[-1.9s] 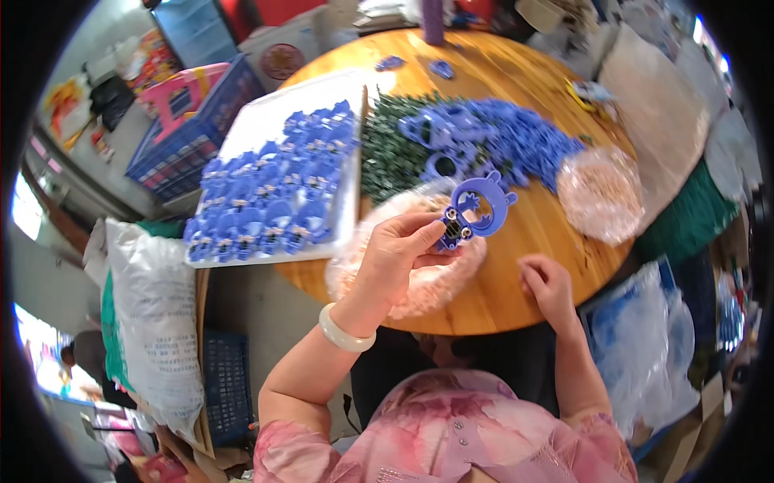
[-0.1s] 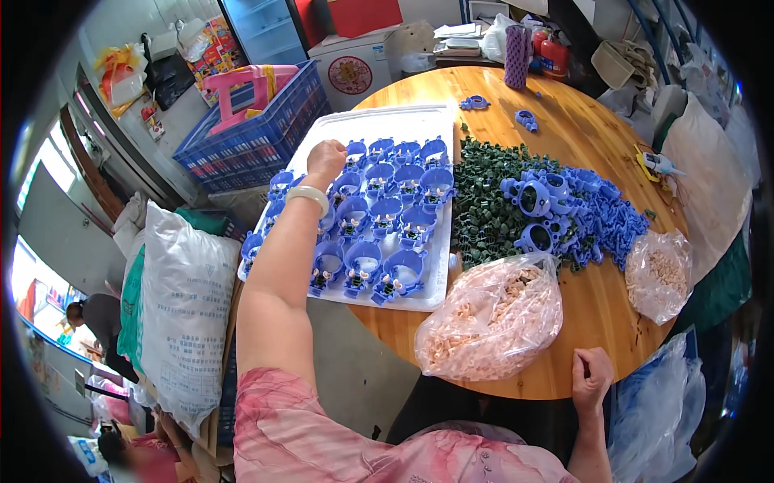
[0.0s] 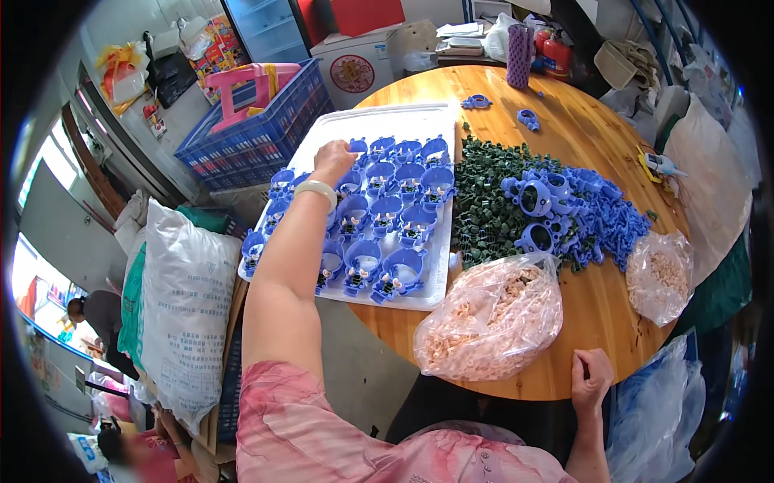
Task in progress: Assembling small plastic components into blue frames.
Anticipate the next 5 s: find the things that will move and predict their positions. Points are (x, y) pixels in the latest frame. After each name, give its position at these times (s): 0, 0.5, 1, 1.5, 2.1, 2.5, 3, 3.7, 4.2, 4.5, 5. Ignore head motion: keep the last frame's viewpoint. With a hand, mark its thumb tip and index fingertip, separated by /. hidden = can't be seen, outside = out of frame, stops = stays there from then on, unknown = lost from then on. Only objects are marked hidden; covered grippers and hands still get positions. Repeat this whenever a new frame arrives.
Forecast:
blue plastic ring frame: (530, 196) (530, 196) (530, 196) (540, 198) (570, 236) (585, 329) (563, 355) (560, 348) stops
left hand: (353, 154)/(349, 151) (352, 158)/(349, 155) (367, 149)/(360, 150) (539, 214)/(536, 178) (577, 221)/(570, 218) (574, 331)/(584, 320) (553, 364)/(562, 342) (547, 352)/(561, 335) stops
right hand: (580, 358)/(580, 356) (580, 360)/(580, 357) (578, 360)/(579, 357) (574, 359)/(576, 357) (582, 355)/(585, 347) (573, 366)/(587, 351) (592, 314)/(592, 307) (582, 278)/(578, 273) (572, 279)/(573, 271) (572, 283)/(576, 276) (578, 284)/(578, 279)

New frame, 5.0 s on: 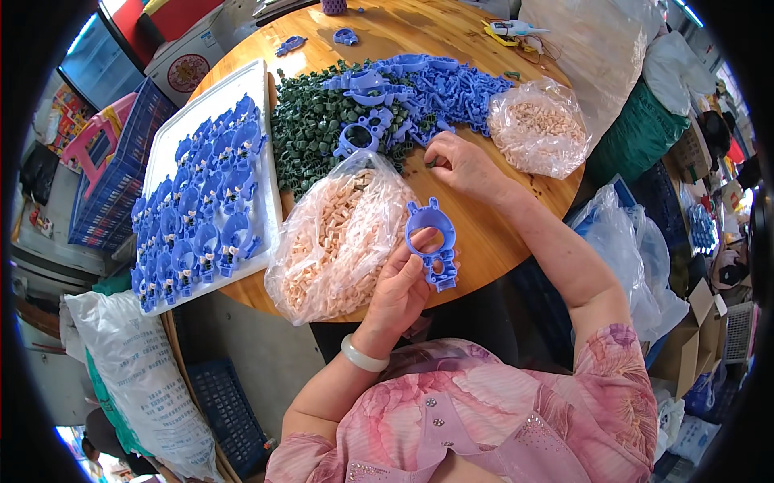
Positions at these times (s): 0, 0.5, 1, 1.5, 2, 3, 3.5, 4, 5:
blue plastic ring frame: (432, 243) (432, 243) (432, 239) (438, 239) (438, 241) (447, 254) (451, 264) (450, 263) (431, 255)
small dark green plastic piece: (431, 163) (429, 160) (433, 159) (455, 264) (452, 271) (448, 280) (448, 285) (446, 285) (441, 282)
small peach plastic peg: hidden hidden hidden hidden hidden hidden hidden (330, 233) (441, 283)
left hand: (412, 253)/(433, 229) (414, 256)/(433, 228) (421, 255)/(433, 224) (431, 261)/(431, 225) (432, 266)/(433, 226) (425, 263)/(452, 240) (426, 269)/(451, 247) (425, 269)/(450, 247) (430, 283)/(427, 238)
right hand: (435, 168)/(432, 163) (434, 164)/(436, 160) (438, 166)/(443, 165) (463, 274)/(469, 267) (463, 284)/(463, 277) (462, 232)/(458, 207) (360, 219)/(355, 214) (342, 227)/(338, 221) (461, 288)/(454, 284)

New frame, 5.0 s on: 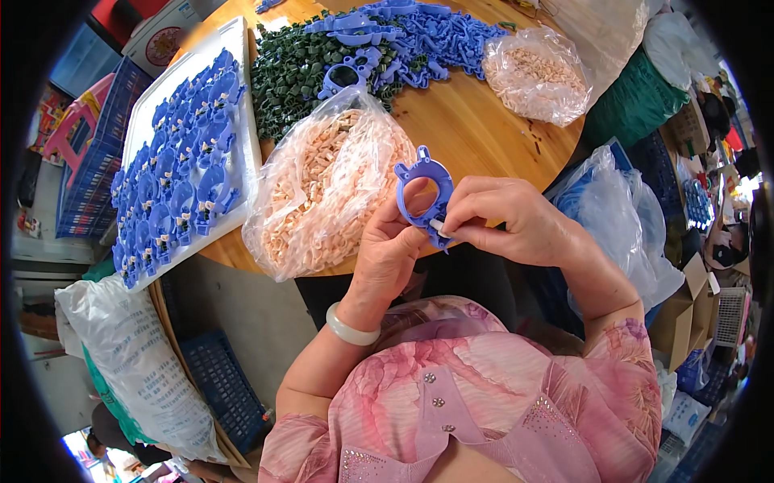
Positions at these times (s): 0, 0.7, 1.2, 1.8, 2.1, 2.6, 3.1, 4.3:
blue plastic ring frame: (424, 198) (425, 201) (424, 203) (416, 196) (416, 199) (418, 199) (420, 190) (423, 178)
small dark green plastic piece: (437, 226) (435, 225) (433, 225) hidden hidden hidden hidden (438, 205)
small peach plastic peg: (438, 226) (440, 229) (436, 232) (428, 225) (428, 226) (430, 225) hidden (428, 205)
left hand: (425, 227)/(420, 179) (426, 235)/(419, 183) (429, 236)/(417, 181) (421, 231)/(410, 177) (422, 233)/(406, 178) (428, 238)/(406, 178) (426, 218)/(419, 173) (421, 204)/(420, 166)
right hand: (461, 231)/(452, 226) (457, 226)/(446, 218) (452, 235)/(435, 206) (445, 228)/(436, 211) (445, 229)/(445, 219) (442, 230)/(447, 223) (443, 220)/(448, 215) (504, 129)/(498, 123)

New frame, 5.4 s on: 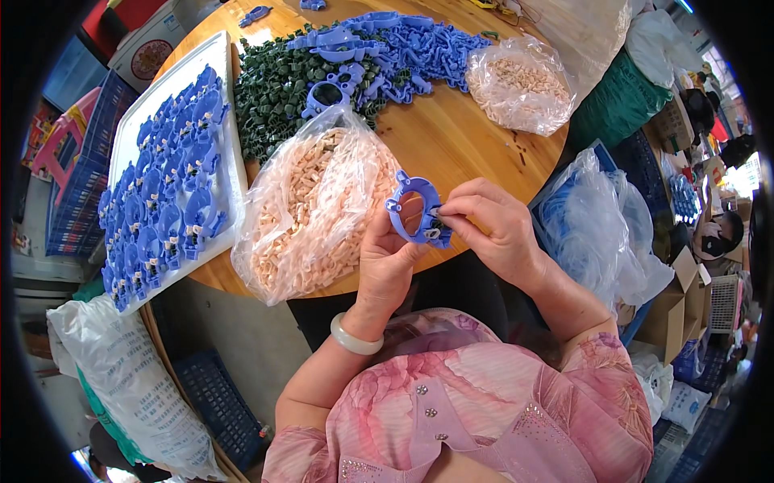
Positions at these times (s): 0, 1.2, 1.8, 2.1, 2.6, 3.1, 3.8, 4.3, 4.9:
blue plastic ring frame: (418, 211) (420, 215) (417, 212) (432, 225) (451, 219) (457, 213) (450, 220) stops
small dark green plastic piece: (437, 226) (437, 229) (439, 246) (440, 255) (447, 245) (439, 236) (427, 223) stops
small peach plastic peg: (432, 233) (432, 237) (430, 236) (428, 250) (437, 234) hidden hidden hidden hidden
small peach plastic peg: (437, 213) (438, 216) (436, 220) (449, 241) (460, 237) hidden hidden hidden hidden
left hand: (428, 242)/(405, 191) (429, 248)/(410, 196) (426, 246)/(408, 192) (419, 247)/(434, 205) (439, 271)/(431, 226) (450, 263)/(473, 241) (418, 213)/(426, 195) stops
right hand: (449, 219)/(448, 209) (452, 221)/(452, 215) (450, 224)/(447, 216) (453, 193)/(449, 169) (455, 180)/(450, 179) (458, 184)/(454, 190) (457, 199)/(474, 225) (452, 133)/(455, 139) (432, 108)/(428, 93)

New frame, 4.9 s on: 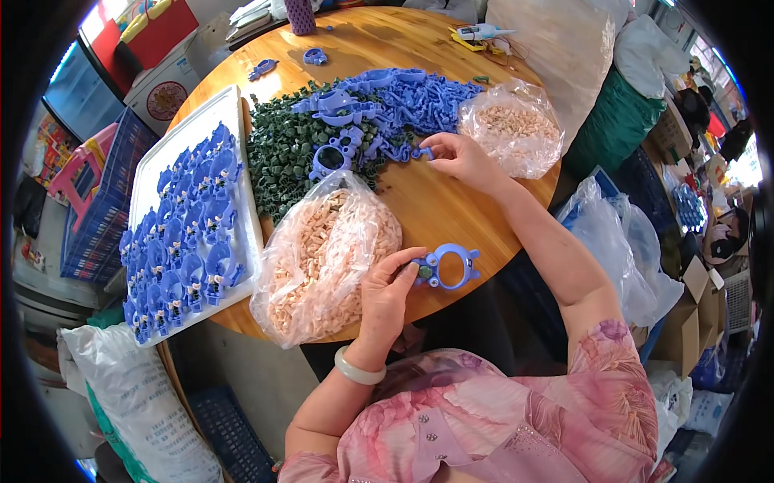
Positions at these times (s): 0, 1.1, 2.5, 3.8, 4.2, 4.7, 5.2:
small blue plastic arm piece: (422, 152) (462, 231) (438, 256) (437, 258) (448, 253) stops
small blue plastic arm piece: hidden (430, 150) (430, 150) (430, 150) (429, 151) (462, 191) (469, 219)
right hand: (429, 164)/(425, 149) (466, 237)/(456, 228) (448, 247)/(445, 245) (450, 258)/(447, 249) (445, 159)/(440, 149) (463, 186)/(458, 176) (483, 218)/(481, 207)

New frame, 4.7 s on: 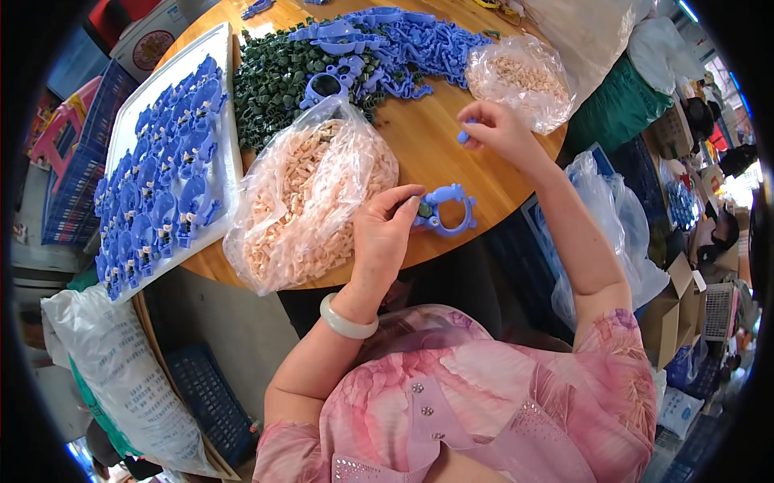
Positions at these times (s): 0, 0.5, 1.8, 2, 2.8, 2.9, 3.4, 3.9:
blue plastic ring frame: (446, 210) (443, 211) (446, 204) (447, 201) (448, 197) stops
small dark green plastic piece: (424, 210) (421, 211) (429, 205) (428, 203) (430, 198) stops
small blue plastic arm piece: (464, 134) (472, 164) (445, 220) (451, 217) (449, 212) stops
left hand: (414, 199)/(421, 190) (411, 200)/(419, 190) (417, 194)/(423, 186) (417, 191)/(424, 183) (421, 185)/(424, 178) stops
right hand: (465, 130)/(460, 120) (484, 166)/(483, 153) (458, 223)/(452, 214) (457, 228)/(454, 211) (458, 221)/(456, 205) stops

